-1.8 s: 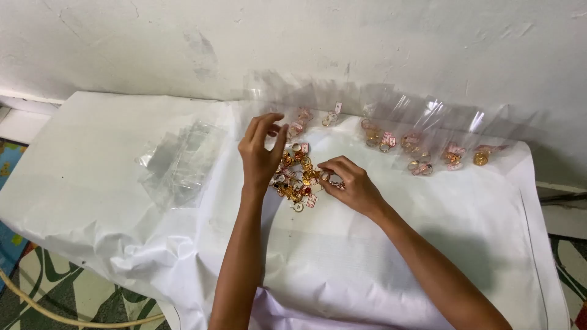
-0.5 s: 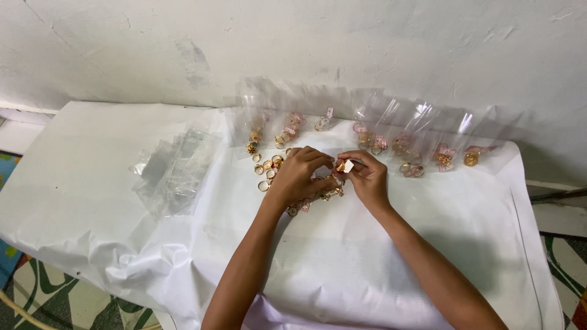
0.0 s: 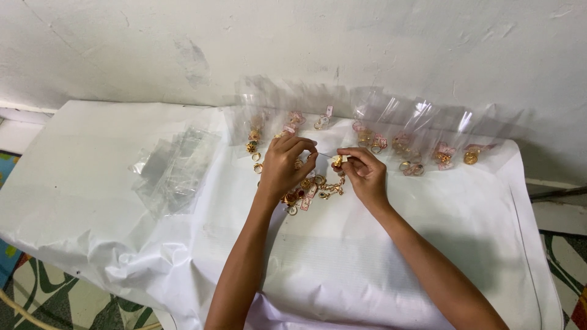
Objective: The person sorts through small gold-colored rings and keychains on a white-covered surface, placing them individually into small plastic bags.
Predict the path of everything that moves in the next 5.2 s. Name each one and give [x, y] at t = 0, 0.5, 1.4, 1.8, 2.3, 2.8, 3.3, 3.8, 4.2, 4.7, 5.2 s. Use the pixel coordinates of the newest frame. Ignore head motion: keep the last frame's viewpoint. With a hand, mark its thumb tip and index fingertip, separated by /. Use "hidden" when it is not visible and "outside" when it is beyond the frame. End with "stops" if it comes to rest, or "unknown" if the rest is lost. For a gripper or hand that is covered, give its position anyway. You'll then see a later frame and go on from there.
small clear plastic bag: [320, 159] [320, 160] [302, 154] [302, 153] [319, 158] [323, 161] [320, 163] [320, 162] [320, 162] [318, 160] [311, 156]
left hand: [316, 154]/[314, 154] [320, 159]/[318, 160] [288, 158]/[284, 158] [291, 155]/[288, 156] [326, 169]/[322, 153] [329, 171]/[329, 162] [323, 155]/[321, 158] [322, 155]/[316, 160] [323, 154]/[315, 159] [320, 154]/[315, 153] [308, 142]/[302, 140]

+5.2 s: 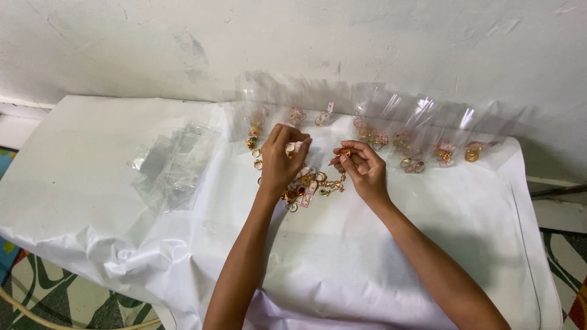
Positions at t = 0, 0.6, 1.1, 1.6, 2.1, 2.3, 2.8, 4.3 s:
gold ring with pink tag: [345, 152] [344, 156] [343, 153] [344, 156] [342, 158] [341, 153] [333, 160] [348, 149]
small clear plastic bag: [313, 152] [315, 153] [316, 152] [314, 151] [315, 155] [318, 158] hidden [324, 158]
left hand: [310, 139]/[303, 136] [313, 145]/[301, 120] [314, 144]/[302, 120] [312, 141]/[306, 123] [312, 146]/[302, 120] [320, 152]/[316, 137] [337, 170]/[337, 159] [322, 153]/[314, 130]
right hand: [342, 158]/[343, 145] [345, 155]/[342, 149] [347, 154]/[341, 142] [347, 154]/[343, 145] [339, 159]/[342, 152] [346, 153]/[342, 145] [338, 162]/[339, 157] [353, 150]/[353, 148]

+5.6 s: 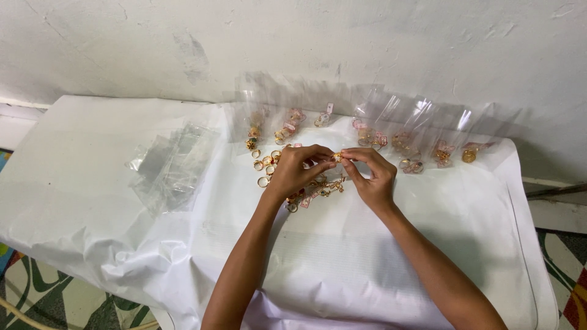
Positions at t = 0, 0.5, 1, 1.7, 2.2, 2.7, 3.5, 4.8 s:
gold ring with pink tag: [337, 157] [326, 144] [328, 146] [332, 151] [332, 151] [331, 156] [338, 160] [329, 165]
small clear plastic bag: hidden [326, 161] [327, 162] [330, 165] [329, 165] [331, 166] [339, 157] [336, 162]
left hand: [334, 166]/[333, 155] [326, 150]/[322, 143] [326, 150]/[323, 143] [329, 155]/[327, 148] [328, 154]/[326, 148] [332, 160]/[330, 150] [333, 173]/[341, 157] [330, 172]/[336, 157]
right hand: [342, 158]/[343, 156] [339, 162]/[343, 147] [351, 154]/[347, 148] [349, 155]/[350, 150] [354, 154]/[348, 147] [339, 164]/[340, 158] [360, 151]/[345, 154] [357, 155]/[339, 166]

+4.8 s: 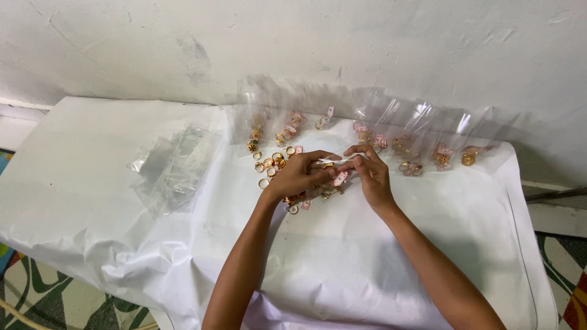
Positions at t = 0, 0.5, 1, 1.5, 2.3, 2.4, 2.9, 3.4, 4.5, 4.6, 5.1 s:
gold ring with pink tag: [330, 167] [327, 165] [327, 161] [326, 159] [323, 156] [323, 154] [325, 156] [325, 156] [335, 175] [334, 168] [283, 129]
small clear plastic bag: [337, 164] [339, 166] [335, 162] [338, 158] [334, 159] [337, 157] [332, 162] [331, 163] [343, 164] [336, 165] [285, 128]
left hand: [331, 173]/[337, 158] [333, 171]/[334, 149] [327, 172]/[320, 139] [322, 169]/[328, 148] [318, 169]/[325, 142] [319, 167]/[327, 142] [320, 164]/[328, 148] [324, 163]/[327, 144] [332, 178]/[337, 154] [329, 173]/[334, 150] [280, 129]/[271, 120]
right hand: [358, 157]/[339, 167] [353, 158]/[340, 166] [351, 156]/[338, 164] [348, 157]/[336, 167] [353, 153]/[338, 164] [351, 155]/[339, 162] [341, 164]/[327, 166] [343, 162]/[331, 163] [350, 162]/[358, 146] [350, 162]/[369, 136] [348, 158]/[345, 153]

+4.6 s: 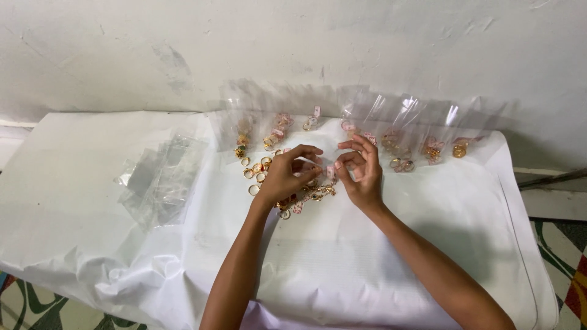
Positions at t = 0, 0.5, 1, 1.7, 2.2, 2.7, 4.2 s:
gold ring with pink tag: [322, 171] [267, 134] [259, 132] [293, 143] [316, 162] [324, 173] [357, 153]
small clear plastic bag: [324, 167] [270, 133] [262, 129] [292, 138] [322, 161] [328, 169] [368, 150]
left hand: [317, 175]/[320, 152] [264, 134]/[254, 125] [257, 133]/[242, 125] [287, 142]/[256, 118] [315, 172]/[312, 152] [324, 182]/[322, 162] [311, 165]/[311, 162]
right hand: [337, 163]/[355, 136] [336, 159]/[332, 154] [335, 159]/[330, 157] [334, 159]/[331, 154] [337, 160]/[334, 147] [336, 159]/[334, 153] [374, 147]/[371, 142]

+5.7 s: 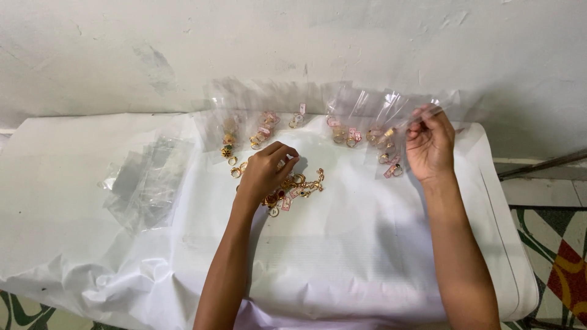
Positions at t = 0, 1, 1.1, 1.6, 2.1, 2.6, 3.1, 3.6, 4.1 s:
gold ring with pink tag: [393, 170] [396, 175] [389, 164] [384, 161] stops
small clear plastic bag: [404, 142] [402, 156] [398, 148] [389, 142] stops
small clear plastic bag: hidden hidden hidden hidden [170, 164] [172, 158] [165, 158] [220, 126] [308, 161]
gold ring: hidden hidden hidden hidden [298, 179] [298, 179] [312, 172] [321, 165] [322, 168]
left hand: [295, 161]/[296, 159] [295, 159]/[294, 160] [296, 159]/[294, 160] [272, 139]/[273, 134] [186, 164]/[164, 153] [186, 160]/[185, 159] [161, 152]/[147, 150] [222, 132]/[220, 121] [316, 162]/[317, 154]
right hand: [426, 112]/[425, 109] [408, 166]/[415, 163] [401, 157]/[408, 159] [421, 143]/[427, 155] [368, 179]/[372, 186] [309, 180]/[299, 173] [308, 174]/[311, 175] [319, 165]/[324, 156] [322, 166]/[321, 158]

